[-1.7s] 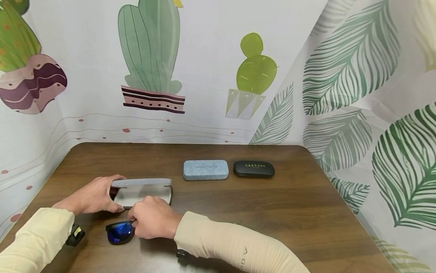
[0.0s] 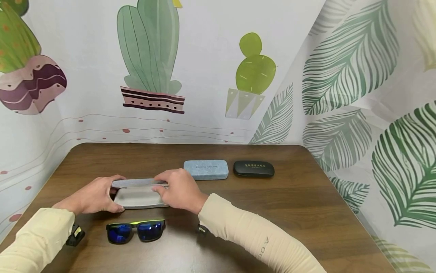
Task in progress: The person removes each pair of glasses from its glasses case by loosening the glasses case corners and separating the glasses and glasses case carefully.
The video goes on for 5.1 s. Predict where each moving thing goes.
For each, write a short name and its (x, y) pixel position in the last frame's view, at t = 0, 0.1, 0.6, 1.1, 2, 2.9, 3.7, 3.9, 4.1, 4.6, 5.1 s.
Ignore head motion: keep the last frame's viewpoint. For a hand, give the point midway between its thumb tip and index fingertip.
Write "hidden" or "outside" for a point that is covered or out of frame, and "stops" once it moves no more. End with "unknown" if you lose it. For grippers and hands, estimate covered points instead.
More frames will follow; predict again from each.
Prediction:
right hand: (153, 185) (156, 181) (162, 181) (160, 182) (160, 185) (160, 188) (160, 190) stops

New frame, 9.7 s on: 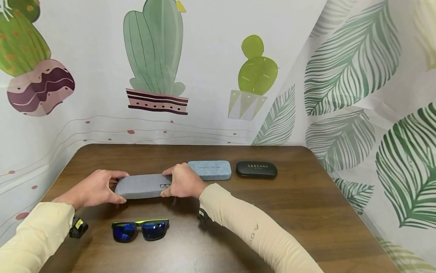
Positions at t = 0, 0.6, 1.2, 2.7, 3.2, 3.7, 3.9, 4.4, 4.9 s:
gray glasses case: (144, 186) (147, 177) (147, 166) (148, 162) (148, 165) (148, 167) stops
left hand: (129, 191) (130, 181) (131, 170) (133, 167) (134, 170) stops
right hand: (162, 186) (163, 178) (164, 167) (165, 164) (165, 167) (165, 169) stops

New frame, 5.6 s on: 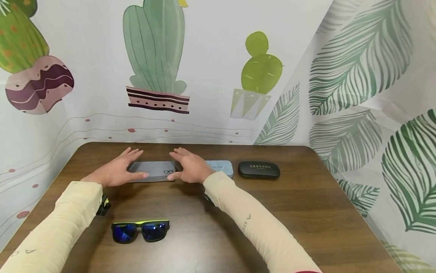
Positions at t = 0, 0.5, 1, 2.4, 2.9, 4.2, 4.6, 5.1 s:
left hand: (147, 163) (161, 160) (176, 159) (197, 170) (199, 170) (198, 167) (199, 165) (199, 164)
right hand: (169, 166) (180, 161) (193, 161) (224, 170) (224, 170) (224, 167) (225, 165) (227, 163)

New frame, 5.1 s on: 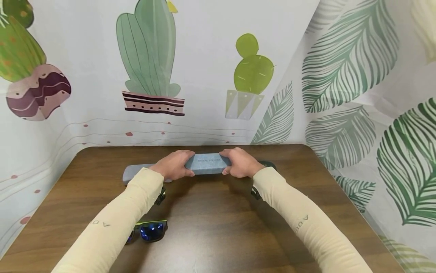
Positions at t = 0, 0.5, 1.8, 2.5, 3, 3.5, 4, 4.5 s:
light blue glasses case: (208, 163) (208, 162) (209, 162) (209, 168) (209, 172) (210, 175) (209, 178) (209, 181)
left hand: (196, 164) (196, 163) (196, 163) (196, 168) (196, 173) (196, 178) (195, 180) (195, 183)
right hand: (223, 163) (223, 162) (225, 162) (226, 168) (226, 172) (228, 176) (227, 179) (227, 182)

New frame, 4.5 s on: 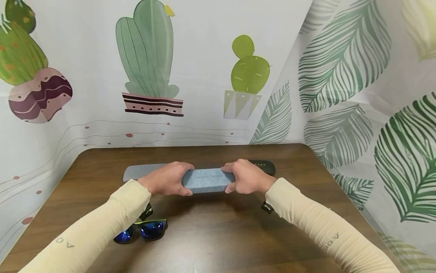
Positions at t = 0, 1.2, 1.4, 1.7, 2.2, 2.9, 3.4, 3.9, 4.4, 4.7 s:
light blue glasses case: (208, 180) (208, 186) (208, 188) (207, 189) stops
left hand: (194, 182) (195, 188) (195, 190) (194, 191) stops
right hand: (225, 181) (224, 187) stops

